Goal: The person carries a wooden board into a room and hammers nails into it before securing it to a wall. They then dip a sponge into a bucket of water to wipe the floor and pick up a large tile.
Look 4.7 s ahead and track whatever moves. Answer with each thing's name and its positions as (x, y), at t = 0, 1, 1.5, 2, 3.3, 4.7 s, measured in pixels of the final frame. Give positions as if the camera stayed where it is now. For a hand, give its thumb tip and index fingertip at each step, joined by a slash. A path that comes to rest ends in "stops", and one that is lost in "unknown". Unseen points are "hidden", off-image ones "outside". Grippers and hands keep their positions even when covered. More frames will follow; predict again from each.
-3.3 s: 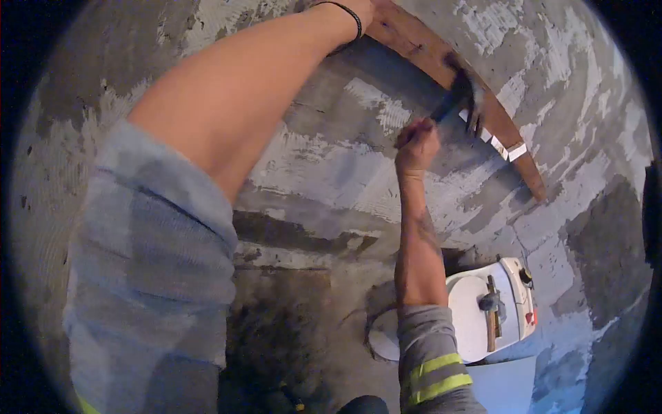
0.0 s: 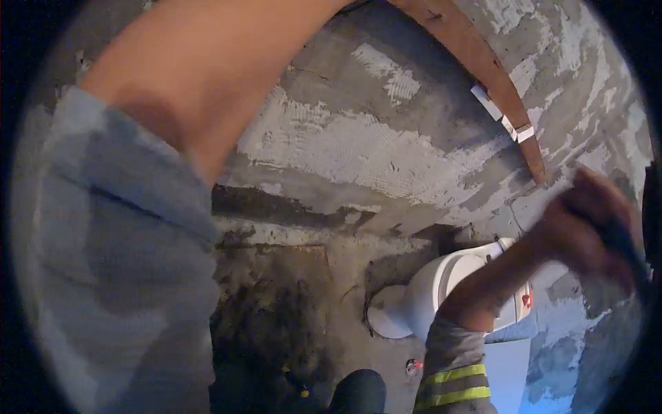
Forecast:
claw hammer: hidden hidden hidden hidden outside (531, 356)

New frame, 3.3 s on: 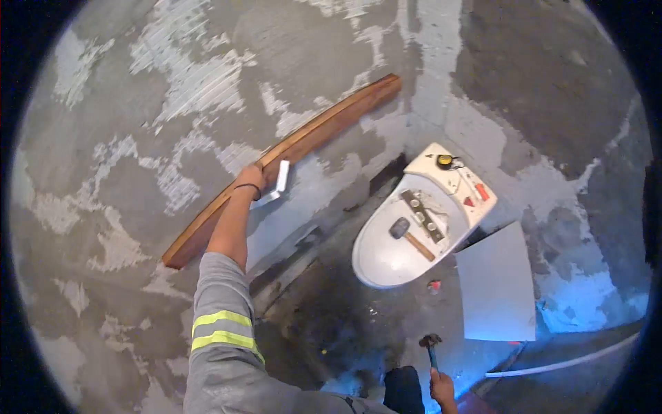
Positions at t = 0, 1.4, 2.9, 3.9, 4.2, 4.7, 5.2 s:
claw hammer: (431, 352) (458, 285) outside outside outside outside outside
left hand: (262, 172)/(258, 167) (357, 370)/(347, 366) outside outside outside outside outside
right hand: (432, 368)/(434, 381) (475, 294)/(483, 292) outside outside outside outside outside

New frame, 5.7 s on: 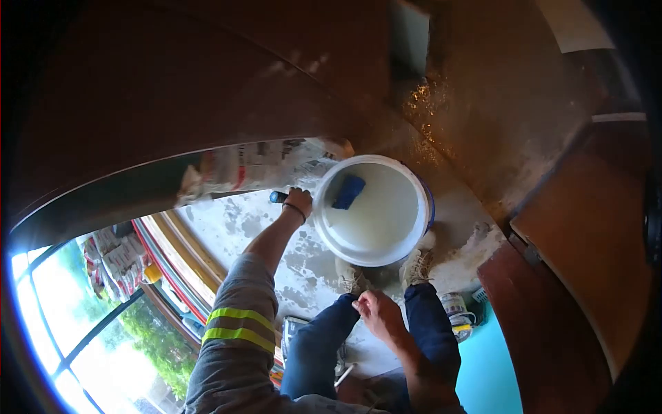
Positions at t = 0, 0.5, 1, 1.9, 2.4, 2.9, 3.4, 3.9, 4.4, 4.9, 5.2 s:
claw hammer: (284, 198) (300, 175) (300, 175) hidden hidden hidden hidden hidden hidden hidden hidden
large white tile: (574, 23) (574, 23) (574, 23) (574, 23) (574, 23) (574, 23) (574, 23) (567, 6) (557, 12) hidden hidden
left hand: (308, 200)/(306, 199) (283, 174)/(285, 171) (374, 210)/(384, 202) (599, 343)/(633, 279) (255, 291)/(314, 270) (480, 21)/(460, 29) unknown
right hand: (355, 301)/(363, 300) (372, 230)/(377, 224) (378, 209)/(382, 192) unknown

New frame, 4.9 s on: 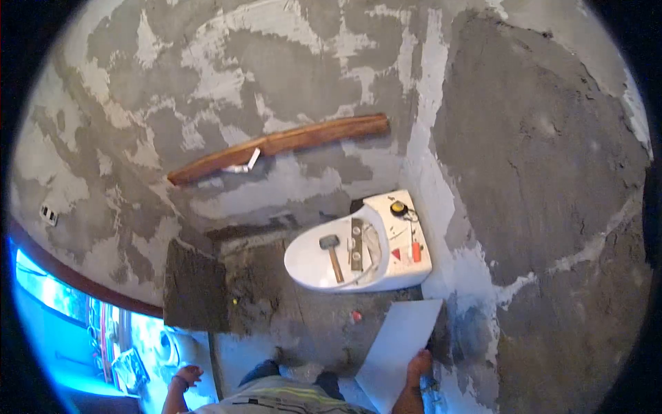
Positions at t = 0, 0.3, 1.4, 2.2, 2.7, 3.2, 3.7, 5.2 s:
left hand: (201, 372)/(201, 368) (213, 376)/(211, 374) (200, 402)/(204, 405) outside unknown
right hand: (420, 349)/(422, 350) (392, 348)/(393, 348) (327, 338)/(332, 337) (318, 366)/(318, 365) unknown

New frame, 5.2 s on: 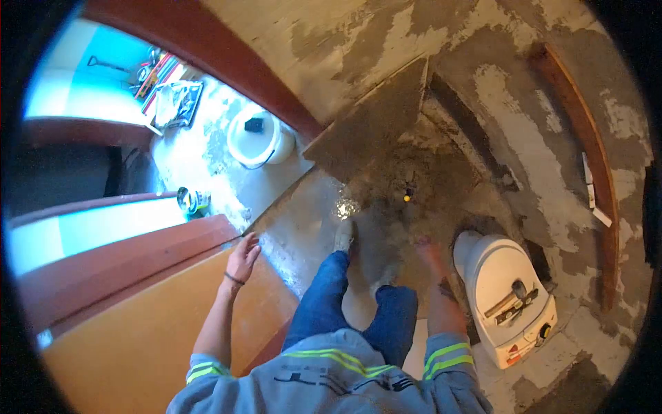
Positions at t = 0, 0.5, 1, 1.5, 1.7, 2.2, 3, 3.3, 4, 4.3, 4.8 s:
trowel with yellow-tipped handle: (408, 190) (409, 190) (435, 214) (420, 205) (421, 212) stops
left hand: (257, 250)/(253, 237) (260, 305)/(255, 299) (264, 182)/(254, 170) (281, 158)/(267, 150) (295, 193)/(288, 184) (360, 269)/(362, 264) (359, 286)/(362, 283) (371, 292)/(374, 288) stops
right hand: (413, 240)/(418, 232) (399, 190)/(406, 193) (426, 222)/(431, 216) (399, 247)/(396, 247) (419, 279)/(417, 278) (417, 398)/(418, 402) (425, 406)/(421, 407) (412, 383)/(424, 383) (365, 363)/(379, 359) (365, 350)/(377, 345) (361, 380)/(376, 374)

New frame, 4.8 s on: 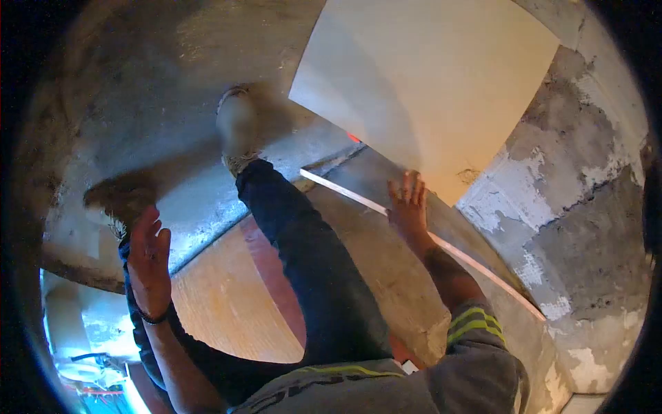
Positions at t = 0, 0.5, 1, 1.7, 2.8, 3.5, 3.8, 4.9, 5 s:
large white tile: (426, 88) (426, 88) (426, 88) (426, 88) (417, 55) (473, 80) (447, 107) (451, 85) (452, 84)
left hand: (163, 231)/(151, 208) (169, 226)/(154, 203) (155, 228)/(137, 205) (119, 282)/(109, 261) (36, 225)/(25, 193) (304, 42)/(295, 32) (357, 43)/(344, 35) (296, 82)/(294, 75) (308, 79)/(307, 74)
right hand: (390, 207)/(394, 177) (411, 224)/(419, 193) (387, 202)/(390, 169) (477, 165)/(500, 145) (477, 91)/(478, 90) (531, 148)/(526, 141) (531, 194)/(530, 207) (486, 139)/(484, 141) (487, 138)/(485, 140)

